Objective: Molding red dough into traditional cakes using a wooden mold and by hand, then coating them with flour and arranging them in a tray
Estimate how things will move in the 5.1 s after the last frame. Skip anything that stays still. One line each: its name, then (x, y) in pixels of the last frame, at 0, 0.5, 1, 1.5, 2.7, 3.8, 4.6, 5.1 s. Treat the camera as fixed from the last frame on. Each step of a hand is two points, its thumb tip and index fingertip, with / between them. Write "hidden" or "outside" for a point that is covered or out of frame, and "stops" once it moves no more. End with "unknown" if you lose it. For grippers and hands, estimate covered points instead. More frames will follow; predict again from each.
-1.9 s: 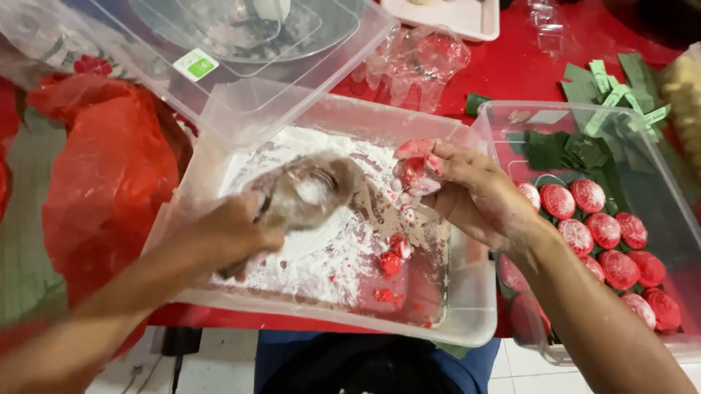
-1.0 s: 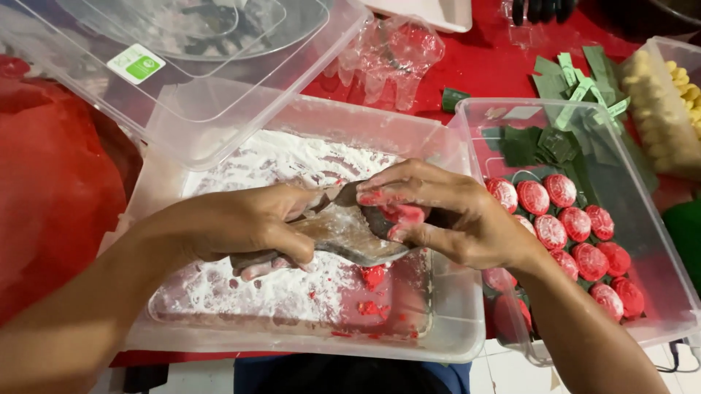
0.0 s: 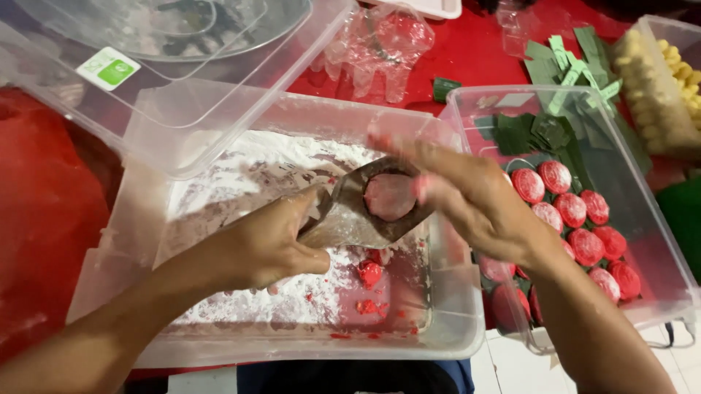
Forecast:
wooden cake mold: (359, 210) (350, 227) (352, 216) (349, 215) (343, 190) (348, 212) (363, 202) (351, 200)
red dough cake: (389, 196) (386, 201) (382, 207) hidden (375, 179) (375, 202) (394, 189) (385, 186)
left hand: (318, 265)/(328, 182) (333, 272)/(346, 244) (330, 262)/(347, 185) (329, 262)/(342, 219) (326, 250)/(307, 168) (332, 254)/(341, 212) (333, 253)/(327, 172) (334, 245)/(314, 163)
right hand: (419, 190)/(382, 139) (316, 182)/(305, 163) (320, 151)/(351, 165) (320, 175)/(325, 153) (366, 176)/(369, 161) (322, 165)/(289, 119) (355, 118)/(373, 146) (345, 125)/(322, 150)

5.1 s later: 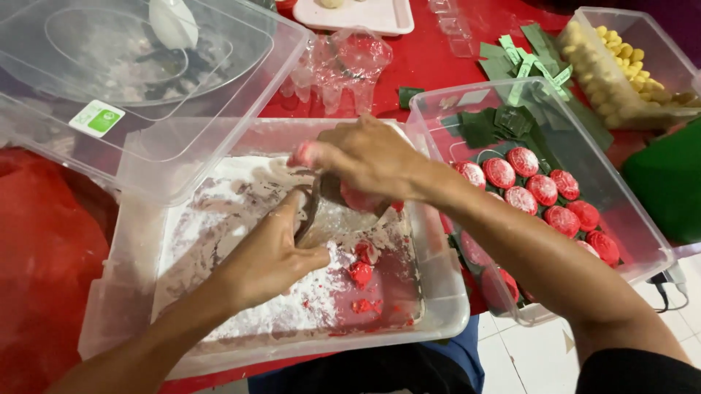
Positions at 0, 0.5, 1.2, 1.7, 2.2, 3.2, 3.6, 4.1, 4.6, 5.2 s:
wooden cake mold: (334, 213) (341, 145) (420, 146) (355, 198) (302, 241) hidden hidden hidden (232, 285) (232, 285)
red dough cake: (361, 196) (356, 140) (427, 208) (533, 148) (553, 113) (554, 126) (547, 131) (516, 143) (490, 159) (437, 148)
green banana leaf piece: hidden hidden hidden hidden hidden (476, 138) (464, 140) (452, 150) (438, 160) (427, 166)
left hand: (323, 257)/(297, 184) (314, 217)/(302, 172) (346, 197)/(345, 180) unknown
right hand: (316, 146)/(302, 171) (514, 119)/(461, 95) (460, 180)/(428, 166) (541, 139)/(523, 128) (566, 104)/(552, 96) (558, 115)/(554, 105) (553, 121)/(546, 110) (522, 137)/(512, 131) (491, 151)/(484, 140) (435, 148)/(431, 132)

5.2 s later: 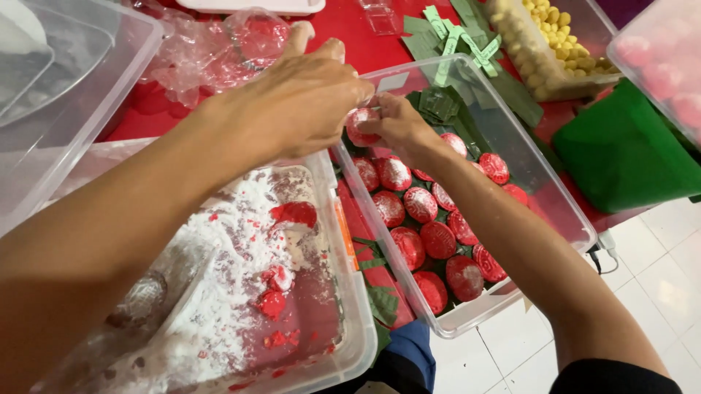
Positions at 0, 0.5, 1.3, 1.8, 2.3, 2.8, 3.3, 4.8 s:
red dough cake: (363, 126) (355, 135) hidden hidden hidden hidden hidden (306, 150)
red dough lump: (294, 213) (294, 213) (294, 213) (294, 213) (294, 213) (270, 184) (250, 177) (252, 197)
left hand: (325, 102)/(345, 107) (176, 228)/(197, 217) (148, 258)/(168, 259) (162, 239)/(167, 254) (169, 254)/(189, 223) (203, 259)/(185, 184) (207, 212)/(214, 187) (196, 199)/(234, 178)
right hand: (359, 126)/(354, 108) (354, 136)/(346, 114) (267, 220)/(275, 215) (286, 268)/(270, 269) (268, 256)/(271, 256) (259, 222)/(239, 196) (250, 211)/(228, 167) (257, 217)/(253, 210)

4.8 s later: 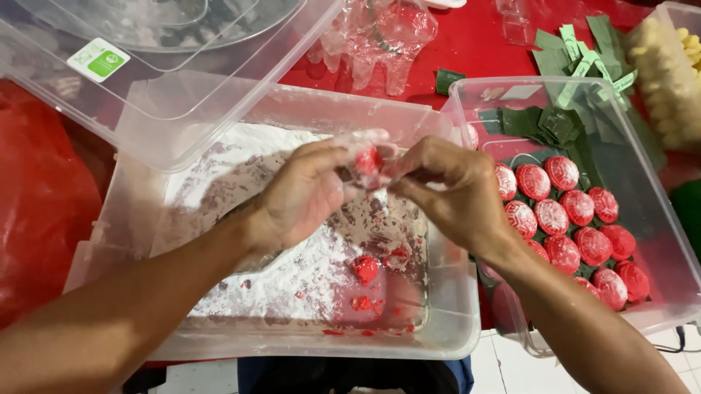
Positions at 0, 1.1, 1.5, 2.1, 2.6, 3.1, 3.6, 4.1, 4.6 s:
red dough lump: (368, 163) (358, 182) (357, 185) (362, 192) (357, 183) (353, 201) (353, 205) (385, 176) (376, 169)
left hand: (356, 149)/(379, 140) (349, 151)/(384, 149) (333, 133)/(382, 139) (324, 132)/(371, 134) (349, 164)/(358, 183) (327, 137)/(348, 134) (324, 134)/(371, 140) (344, 139)/(382, 172) (355, 143)/(397, 143)
right hand: (392, 182)/(393, 174) (354, 206)/(353, 156) (370, 226)/(345, 157) (360, 234)/(341, 157) (355, 202)/(347, 157) (365, 218)/(341, 176) (366, 233)/(339, 194) (403, 166)/(374, 158) (395, 165)/(369, 151)

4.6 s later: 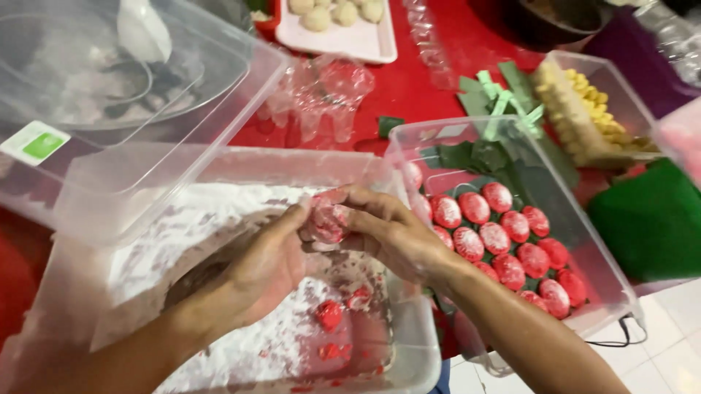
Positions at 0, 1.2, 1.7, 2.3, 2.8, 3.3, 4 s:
wooden cake mold: (208, 274) (208, 274) (208, 274) (208, 274) (208, 274) (208, 274) (213, 305)
red dough lump: (328, 221) (336, 218) (340, 219) (339, 228) (343, 226) (339, 232) (314, 247)
left hand: (304, 201)/(344, 195) (333, 247)/(328, 173) (338, 256)/(353, 185) (327, 228)/(338, 221) (326, 244)/(345, 216) (323, 226)/(342, 206) (249, 244)/(232, 251)
right hand: (344, 216)/(319, 205) (355, 210)/(325, 191) (362, 207)/(330, 188) (362, 204)/(336, 206) (363, 201)/(333, 199) (350, 209)/(316, 207) (316, 253)/(299, 246)

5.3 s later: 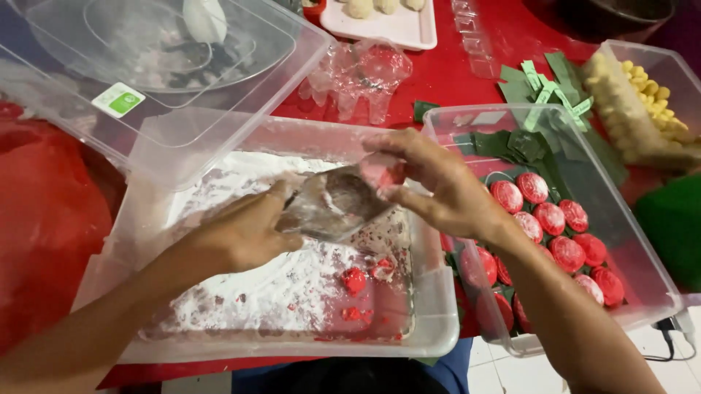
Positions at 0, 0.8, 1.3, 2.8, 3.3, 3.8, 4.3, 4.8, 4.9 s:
wooden cake mold: (331, 206) (331, 213) (338, 219) (327, 217) (334, 212) (330, 209) (324, 211) (335, 201) (338, 200)
red dough lump: (381, 171) (359, 200) (365, 210) hidden (362, 208) (360, 205) (360, 199) (360, 193) (362, 190)
left hand: (298, 242)/(285, 191) (315, 254)/(296, 186) (317, 259)/(299, 201) (318, 246)/(298, 192) (312, 243)/(294, 187) (315, 242)/(295, 188) (317, 241)/(298, 189) (320, 239)/(288, 180) (320, 240)/(290, 182)
right hand: (387, 191)/(366, 141) (373, 217)/(351, 199) (362, 177)/(336, 167) (299, 165)/(331, 184) (320, 170)/(331, 175) (304, 164)/(335, 173) (303, 167)/(334, 178) (318, 138)/(341, 162) (317, 140)/(340, 163)

